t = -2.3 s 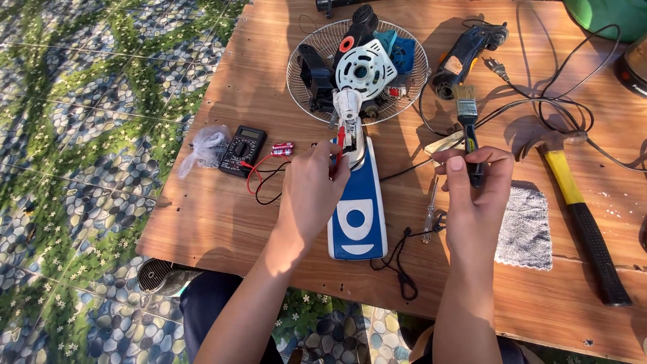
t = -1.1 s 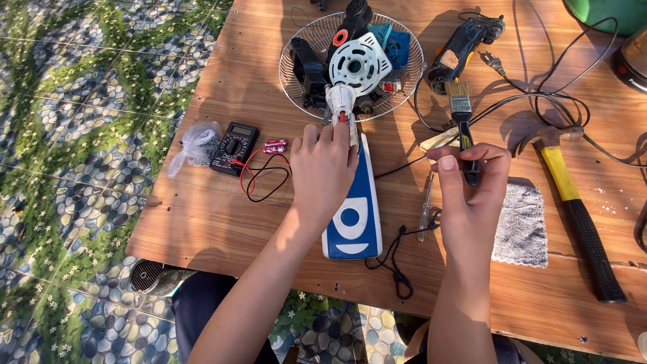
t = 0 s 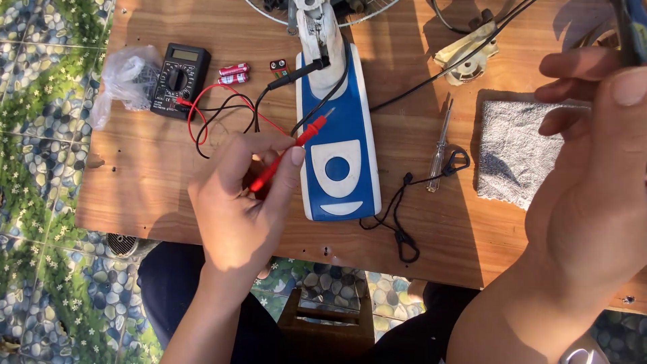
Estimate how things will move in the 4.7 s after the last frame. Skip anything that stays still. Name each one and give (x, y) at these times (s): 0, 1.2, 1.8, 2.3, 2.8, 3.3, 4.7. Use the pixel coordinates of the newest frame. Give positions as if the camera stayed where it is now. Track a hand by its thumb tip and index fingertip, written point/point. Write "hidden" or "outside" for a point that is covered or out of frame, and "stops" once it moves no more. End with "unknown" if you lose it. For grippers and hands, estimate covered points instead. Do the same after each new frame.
black-handled paintbrush: (632, 30) (609, 21) outside outside outside outside outside
red multimeter probe: (288, 155) (203, 28) (334, 25) hidden hidden hidden hidden
left hand: (293, 148)/(289, 152) (196, 38)/(182, 26) outside/(310, 9) outside/(380, 15) outside/(417, 41) (363, 19)/(372, 78) (315, 42)/(295, 58)
right hand: (621, 85)/(594, 76) (533, 114)/(590, 108) outside outside outside outside outside

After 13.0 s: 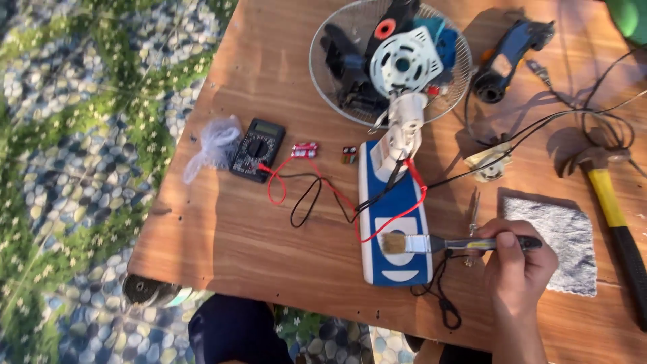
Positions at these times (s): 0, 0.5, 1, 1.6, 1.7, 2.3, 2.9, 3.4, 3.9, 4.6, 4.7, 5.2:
black-handled paintbrush: (457, 244) (431, 264) (439, 285) (432, 263) (449, 283) (458, 239) (470, 253) (499, 277) (434, 287) (451, 335) (451, 331) (452, 276)
right hand: (500, 232)/(483, 236) (455, 246)/(441, 247) (463, 273)/(446, 278) (468, 268)/(452, 263) (481, 262)/(466, 267) (502, 246)/(487, 247) (505, 240)/(489, 243) (508, 245)/(493, 264) (426, 280)/(407, 263) (417, 269)/(396, 241) (426, 263)/(410, 238) (439, 258)/(427, 226)

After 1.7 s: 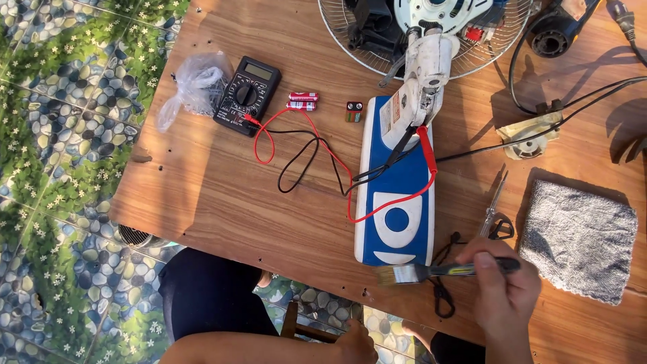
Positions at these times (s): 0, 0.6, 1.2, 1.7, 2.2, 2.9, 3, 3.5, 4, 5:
black-handled paintbrush: (445, 270) (467, 221) (477, 239) (507, 275) (428, 271) (436, 329) (436, 327) (451, 263) (444, 300) hidden
right hand: (489, 253)/(469, 255) (518, 238)/(500, 235) (524, 230)/(503, 230) (527, 240)/(502, 258) (420, 261)/(402, 240) (411, 250)/(391, 217) (422, 246)/(407, 216) (439, 240)/(431, 202) (427, 242)/(411, 218) (393, 256)/(400, 221)

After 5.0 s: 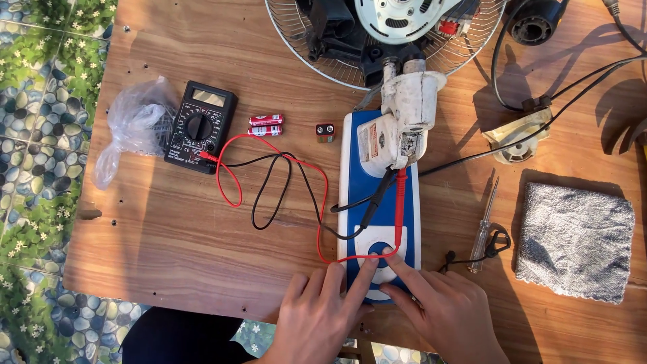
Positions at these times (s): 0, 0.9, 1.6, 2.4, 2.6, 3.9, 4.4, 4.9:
left hand: (365, 297)/(373, 257) (370, 282)/(376, 249) (376, 294)/(378, 264) (354, 287)/(365, 248) (354, 289)/(370, 252) (347, 288)/(375, 247) (361, 288)/(357, 238) (353, 293)/(351, 234)
right hand: (385, 288)/(389, 252) (399, 289)/(389, 257) (392, 283)/(379, 245) (389, 289)/(383, 248) (394, 290)/(384, 248) (387, 296)/(386, 256) (383, 299)/(389, 253) (391, 290)/(394, 250)

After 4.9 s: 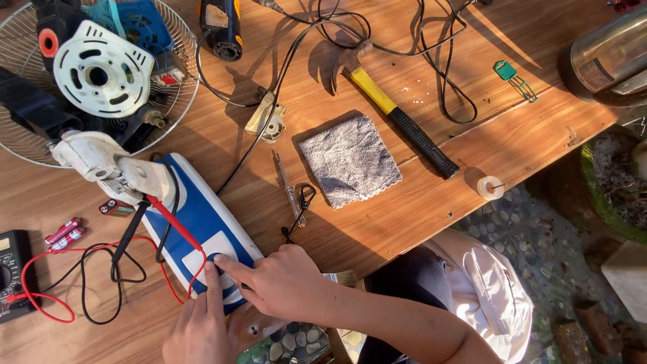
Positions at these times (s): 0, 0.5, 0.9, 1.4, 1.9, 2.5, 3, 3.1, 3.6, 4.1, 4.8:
black-handled paintbrush: (318, 275) hidden hidden hidden (319, 296) (272, 252) (253, 245) (258, 245) (265, 225) (276, 229) (296, 194)
knotted black cord: (291, 229) (291, 229) (291, 229) (291, 229) (291, 229) (291, 229) (291, 229) (291, 229) (291, 229) (291, 229) (287, 242)
left hand: (249, 309)/(210, 266) (207, 278)/(203, 258) (204, 258)/(190, 256) (202, 259)/(197, 249) (188, 292)/(184, 322) (150, 293)/(158, 314) (155, 292)/(162, 308) (154, 295)/(162, 308) (144, 308)/(154, 317) (171, 313)/(168, 321) (272, 291)/(271, 283)
right hand: (237, 286)/(218, 257) (232, 286)/(223, 264) (230, 286)/(220, 254) (233, 286)/(217, 248) (281, 241)/(258, 246) (309, 199)/(291, 217) (280, 245)/(275, 228) (278, 244)/(275, 234) (283, 222)/(283, 214) (288, 194)/(286, 208) (342, 159)/(325, 173)

